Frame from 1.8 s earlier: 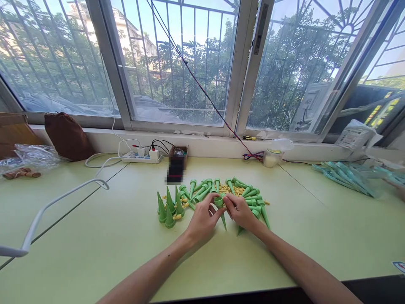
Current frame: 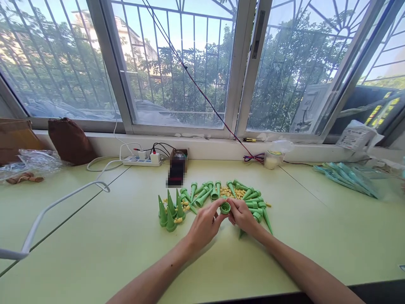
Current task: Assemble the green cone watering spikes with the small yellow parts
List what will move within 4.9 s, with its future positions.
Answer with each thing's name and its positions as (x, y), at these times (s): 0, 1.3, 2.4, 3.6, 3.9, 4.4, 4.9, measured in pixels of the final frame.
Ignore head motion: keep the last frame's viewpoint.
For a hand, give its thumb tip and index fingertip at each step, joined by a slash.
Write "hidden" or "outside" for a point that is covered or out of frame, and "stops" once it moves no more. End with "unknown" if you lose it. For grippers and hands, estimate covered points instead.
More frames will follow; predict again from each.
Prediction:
left hand: (225, 214)/(227, 203) (223, 201)/(221, 204) (217, 196)/(221, 206) (226, 209)/(221, 197) (225, 209)/(220, 196) (225, 211)/(221, 198) (224, 212)/(220, 194)
right hand: (226, 199)/(229, 214) (225, 200)/(230, 213) (222, 203)/(229, 215) stops

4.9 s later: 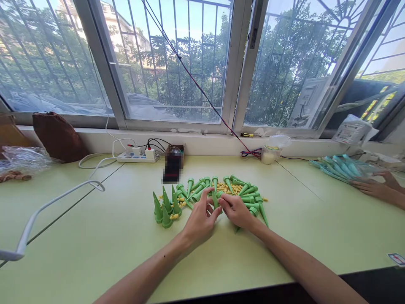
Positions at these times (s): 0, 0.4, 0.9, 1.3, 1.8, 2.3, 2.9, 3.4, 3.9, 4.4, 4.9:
left hand: (221, 208)/(216, 190) (220, 208)/(214, 187) (221, 207)/(212, 186) (222, 207)/(213, 188) (221, 208)/(216, 193) (221, 207)/(216, 193) (220, 208)/(216, 194) (219, 208)/(217, 195) (219, 208)/(218, 195) (216, 201)/(218, 199) (213, 193)/(216, 204)

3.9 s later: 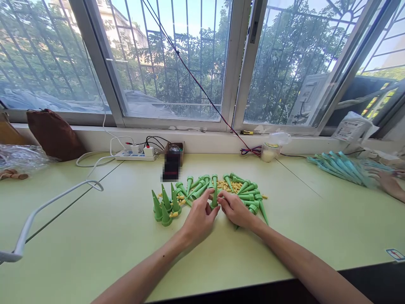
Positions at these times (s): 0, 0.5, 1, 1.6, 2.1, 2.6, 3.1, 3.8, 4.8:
green cone watering spike: (215, 199) (215, 202) (214, 203) (214, 204) (214, 203) (215, 205) (216, 206) stops
left hand: (218, 206)/(217, 193) (216, 198)/(218, 197) (212, 191)/(215, 201) (213, 189)/(217, 203) (215, 191)/(218, 201) (218, 194)/(219, 202) (220, 195)/(219, 205) (228, 213)/(226, 201) (228, 214)/(221, 195)

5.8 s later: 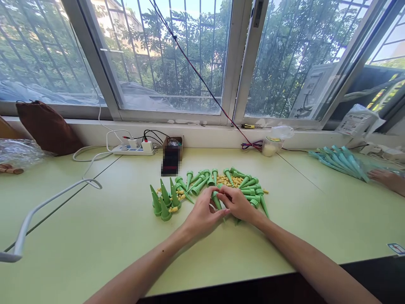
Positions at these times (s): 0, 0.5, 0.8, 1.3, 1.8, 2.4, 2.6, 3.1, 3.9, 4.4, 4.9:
left hand: (229, 209)/(222, 193) (226, 206)/(222, 191) (227, 203)/(219, 188) (229, 203)/(220, 190) (227, 200)/(220, 190) (228, 201)/(219, 194) (229, 202)/(220, 195) (228, 202)/(220, 196) (224, 204)/(219, 203) stops
right hand: (218, 194)/(224, 201) (221, 190)/(224, 197) stops

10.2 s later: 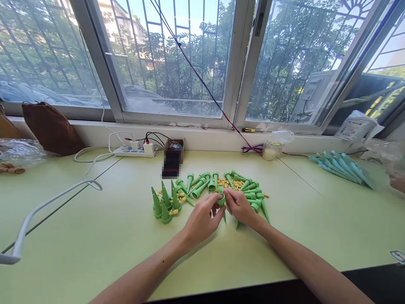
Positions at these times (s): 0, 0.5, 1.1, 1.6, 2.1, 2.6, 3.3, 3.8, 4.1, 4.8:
green cone watering spike: (221, 203) (222, 203) (222, 203) (222, 203) (222, 201) (223, 199) (222, 198) (221, 197) (220, 197) (217, 194)
left hand: (222, 208)/(225, 203) (223, 208)/(225, 203) (223, 208)/(225, 204) (222, 208)/(225, 204) (222, 207)/(225, 204) (222, 207)/(226, 204) (220, 206)/(227, 204) (221, 205)/(227, 202) (219, 203)/(224, 200) (221, 201)/(221, 192)

